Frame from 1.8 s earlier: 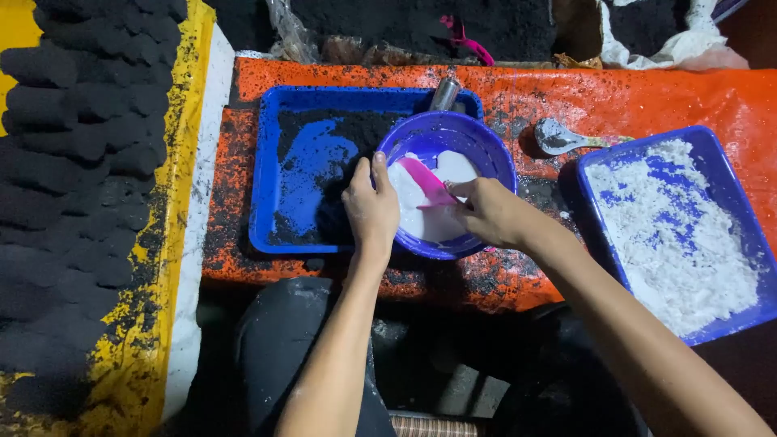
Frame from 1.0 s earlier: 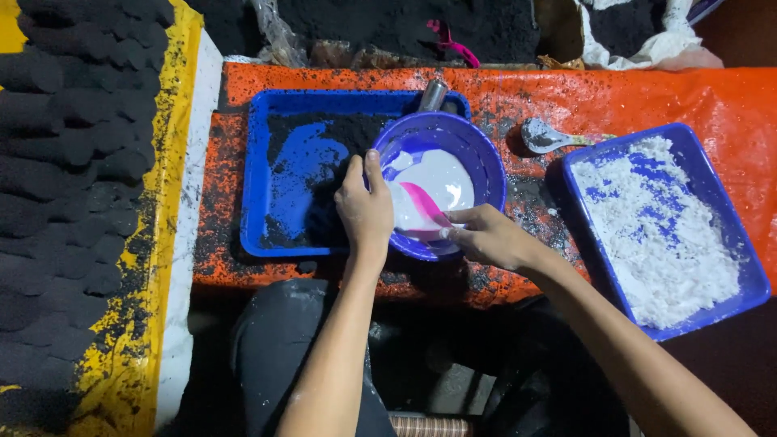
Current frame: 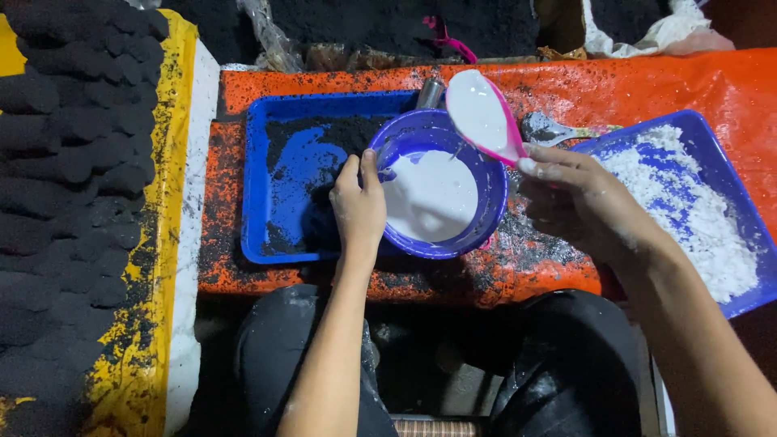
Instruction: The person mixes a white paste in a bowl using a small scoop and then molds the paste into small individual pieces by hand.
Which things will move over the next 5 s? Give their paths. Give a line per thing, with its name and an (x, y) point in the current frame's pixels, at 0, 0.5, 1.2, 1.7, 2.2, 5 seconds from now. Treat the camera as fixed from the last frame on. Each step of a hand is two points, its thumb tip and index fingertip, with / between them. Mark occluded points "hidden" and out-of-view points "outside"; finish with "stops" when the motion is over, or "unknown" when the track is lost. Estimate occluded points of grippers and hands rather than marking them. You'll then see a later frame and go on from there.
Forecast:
pink plastic scoop: (492, 127) (467, 143) (470, 169) (453, 200) (449, 208) hidden
left hand: (368, 152)/(377, 167) (370, 150)/(375, 182) (373, 149)/(362, 154) (375, 148)/(362, 155) (373, 151)/(360, 156) (372, 156)/(375, 171)
right hand: (522, 171)/(518, 166) (494, 179)/(499, 184) (511, 186)/(490, 193) (478, 200)/(501, 232) (478, 211)/(497, 239) unknown

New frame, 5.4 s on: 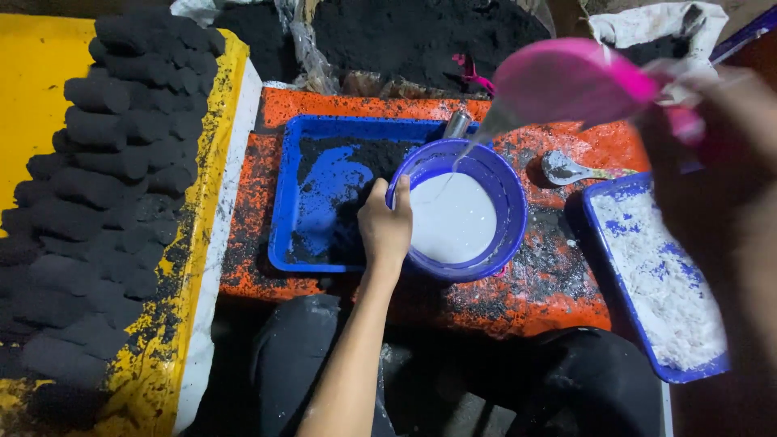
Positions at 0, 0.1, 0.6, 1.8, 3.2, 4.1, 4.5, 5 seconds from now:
pink plastic scoop: (595, 87) (530, 131) (489, 192) (470, 205) (476, 197) (462, 195) stops
left hand: (404, 177)/(399, 204) (405, 176)/(401, 197) (420, 175)/(403, 177) (423, 178)/(397, 177) (417, 182)/(399, 176) stops
right hand: (615, 124)/(627, 100) (563, 155)/(569, 148) (505, 210)/(510, 195) (491, 213)/(502, 220) (495, 203)/(493, 193) (471, 200)/(476, 187) (464, 204)/(464, 182) (463, 212)/(472, 198)

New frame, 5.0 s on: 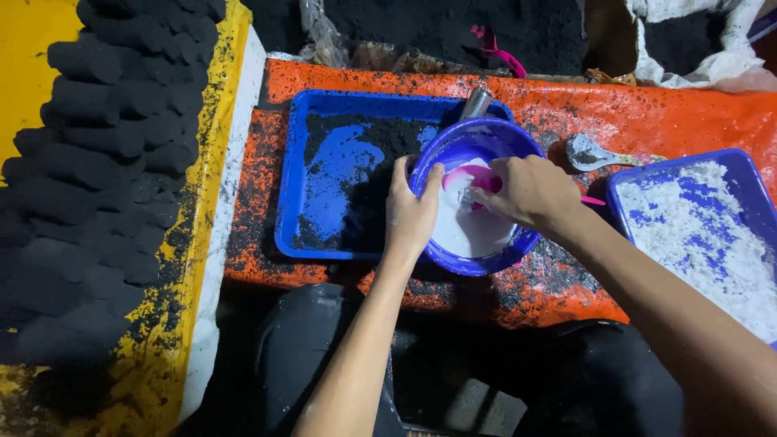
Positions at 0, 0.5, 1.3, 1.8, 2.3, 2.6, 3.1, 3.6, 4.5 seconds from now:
pink plastic scoop: (478, 185) (480, 190) (471, 194) (472, 195) (480, 193) (477, 193) (500, 170) (528, 154) (522, 190)
right hand: (485, 200)/(493, 185) (480, 208)/(500, 196) (488, 188)/(485, 180) (478, 190)/(481, 180) (488, 186)/(497, 188) (472, 187)/(499, 199) (495, 178)/(516, 188) (530, 179)/(528, 161) (502, 208)/(509, 197)

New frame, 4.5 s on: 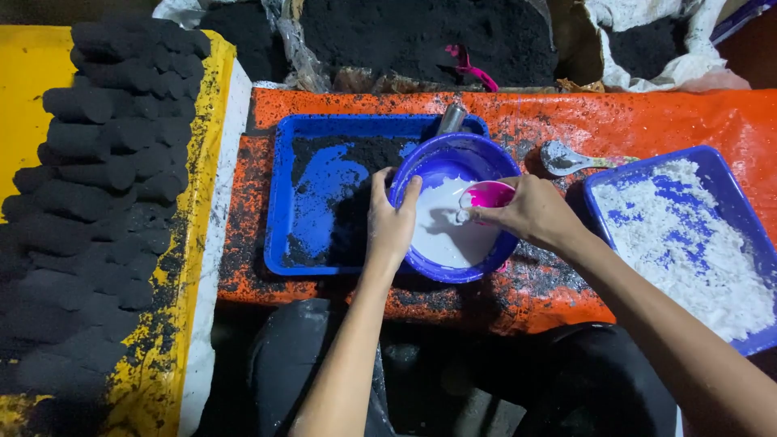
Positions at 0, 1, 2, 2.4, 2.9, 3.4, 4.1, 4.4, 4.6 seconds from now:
pink plastic scoop: (493, 197) (482, 209) (482, 207) (484, 201) (480, 205) (492, 184) (506, 189) (511, 195) (512, 194)
left hand: (419, 178)/(399, 170) (419, 179)/(399, 172) (417, 180)/(400, 171) (418, 179)/(399, 172) (418, 179)/(400, 171) (418, 179)/(400, 172) (396, 176)/(388, 176) (396, 172)/(377, 175) (401, 171)/(383, 175)
right hand: (475, 215)/(482, 205) (469, 213)/(472, 210) (482, 223)/(482, 197) (471, 222)/(472, 205) (475, 232)/(471, 205) (484, 202)/(461, 190) (501, 210)/(493, 186) (510, 210)/(495, 195) (502, 206)/(485, 183)

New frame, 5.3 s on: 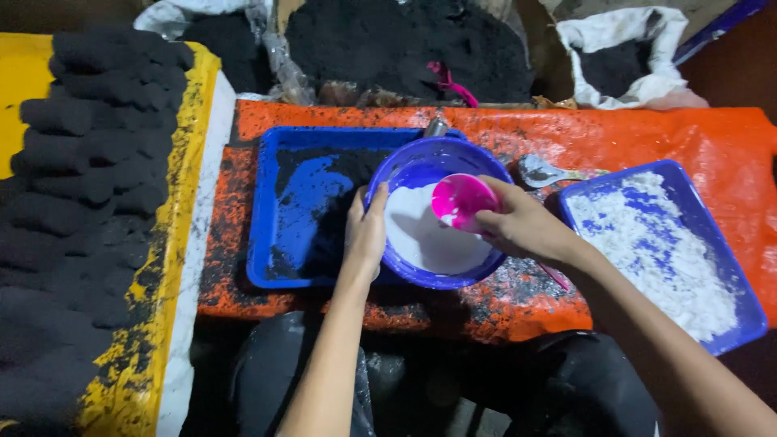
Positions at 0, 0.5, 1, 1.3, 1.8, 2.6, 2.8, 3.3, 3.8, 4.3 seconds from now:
pink plastic scoop: (476, 206) (470, 205) (465, 204) (470, 207) (478, 208) (476, 206) (479, 200) (484, 186) (477, 179) (478, 203)
right hand: (476, 215)/(450, 189) (477, 205)/(453, 203) (483, 213)/(472, 222) (479, 218)/(474, 224) (456, 227)/(472, 213) (472, 235)/(462, 213) (469, 228)/(467, 206) (484, 210)/(486, 186) (495, 192)/(491, 186) (495, 215)/(494, 196)

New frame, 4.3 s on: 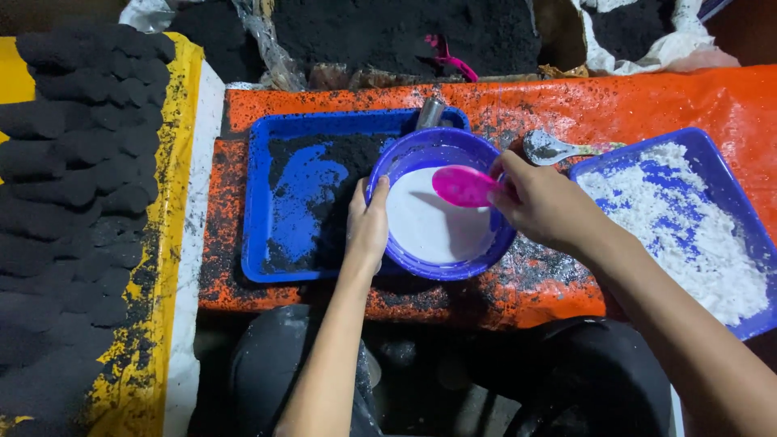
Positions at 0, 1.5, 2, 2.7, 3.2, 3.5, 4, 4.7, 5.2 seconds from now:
round purple plastic bowl: (442, 204) (424, 199) (396, 197) (356, 193) (367, 195) stops
pink plastic scoop: (476, 188) (657, 230) stops
left hand: (392, 173)/(376, 175) (361, 181)/(342, 179) (316, 194)/(326, 193) (297, 180)/(296, 172) (307, 169)/(307, 155) (336, 180)/(342, 154) (342, 180)/(355, 168) (336, 167)/(349, 163) (331, 165)/(343, 146)
right hand: (494, 200)/(493, 181) (665, 231)/(675, 218) (419, 211)/(411, 183) (409, 143)/(427, 140) (394, 161)/(396, 136) (358, 240)/(361, 174) (369, 241)/(362, 177) (369, 233)/(367, 183) (371, 202)/(360, 180)

